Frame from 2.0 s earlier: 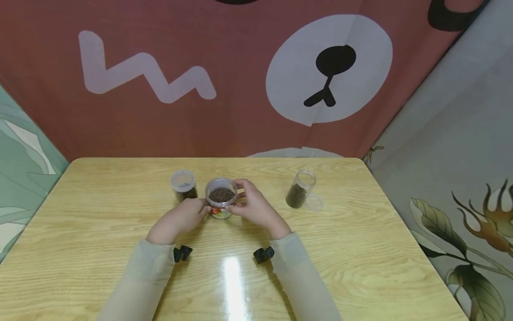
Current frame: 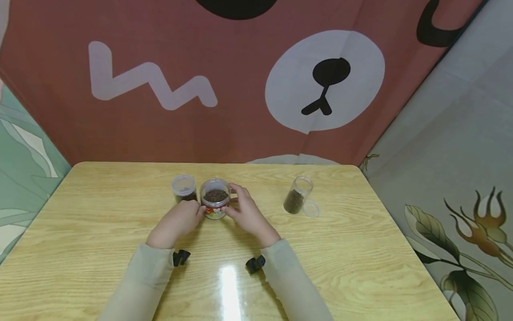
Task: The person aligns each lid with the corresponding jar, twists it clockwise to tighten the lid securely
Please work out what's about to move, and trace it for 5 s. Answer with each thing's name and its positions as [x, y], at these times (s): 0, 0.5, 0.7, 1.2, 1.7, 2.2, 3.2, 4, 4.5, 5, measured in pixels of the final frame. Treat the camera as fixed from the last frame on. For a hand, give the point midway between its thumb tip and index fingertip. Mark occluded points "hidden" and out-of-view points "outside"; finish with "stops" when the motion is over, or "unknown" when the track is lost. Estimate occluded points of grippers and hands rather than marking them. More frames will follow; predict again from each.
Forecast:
left hand: [205, 214] [205, 214] [205, 213] [209, 217] [236, 216] [257, 214] [279, 194] [294, 194] [295, 188] [301, 188]
right hand: [228, 195] [227, 194] [227, 194] [234, 192] [257, 180] [301, 167] [324, 191] [316, 201] [310, 202] [308, 204]

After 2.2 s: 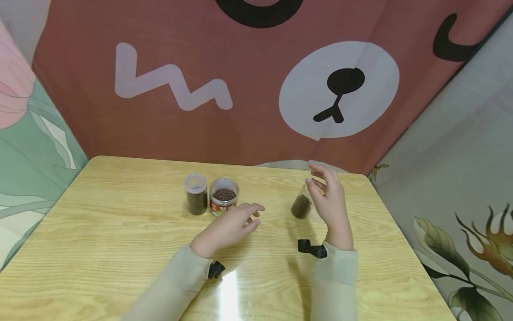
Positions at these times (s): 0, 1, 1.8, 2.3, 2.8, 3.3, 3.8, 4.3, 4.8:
left hand: [265, 216] [288, 198] [302, 199] [304, 193] [310, 194] [310, 193] [309, 194] [307, 196] [304, 198]
right hand: [311, 172] [332, 198] [323, 207] [317, 208] [315, 210] [315, 210] [316, 210] [317, 208] [319, 201]

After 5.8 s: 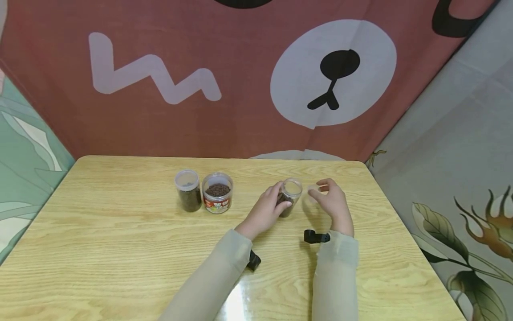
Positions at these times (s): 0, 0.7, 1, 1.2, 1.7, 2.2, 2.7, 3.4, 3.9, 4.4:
slim clear jar with dark contents: [288, 197] [282, 200] [279, 200] [277, 200] [274, 201] [272, 202] [268, 201] stops
round translucent plastic lid: [314, 192] [310, 188] [308, 187] [306, 188] [303, 189] [302, 188] [299, 188] [296, 186] [295, 185] [292, 183]
left hand: [291, 191] [285, 193] [282, 193] [280, 194] [277, 194] [274, 196] [269, 195] [267, 196] stops
right hand: [316, 186] [311, 184] [309, 183] [306, 183] [303, 183] [302, 183] [301, 188] [297, 185] [295, 182] [291, 181]

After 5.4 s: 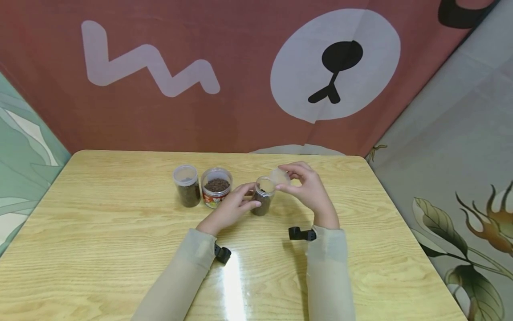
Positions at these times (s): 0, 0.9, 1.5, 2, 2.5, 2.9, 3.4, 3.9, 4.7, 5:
round translucent plastic lid: [280, 178] [271, 182] [268, 183] stops
right hand: [279, 177] [271, 180] [266, 183] [265, 184] [263, 185] [264, 185] [264, 185] [275, 183] [271, 187] [271, 185]

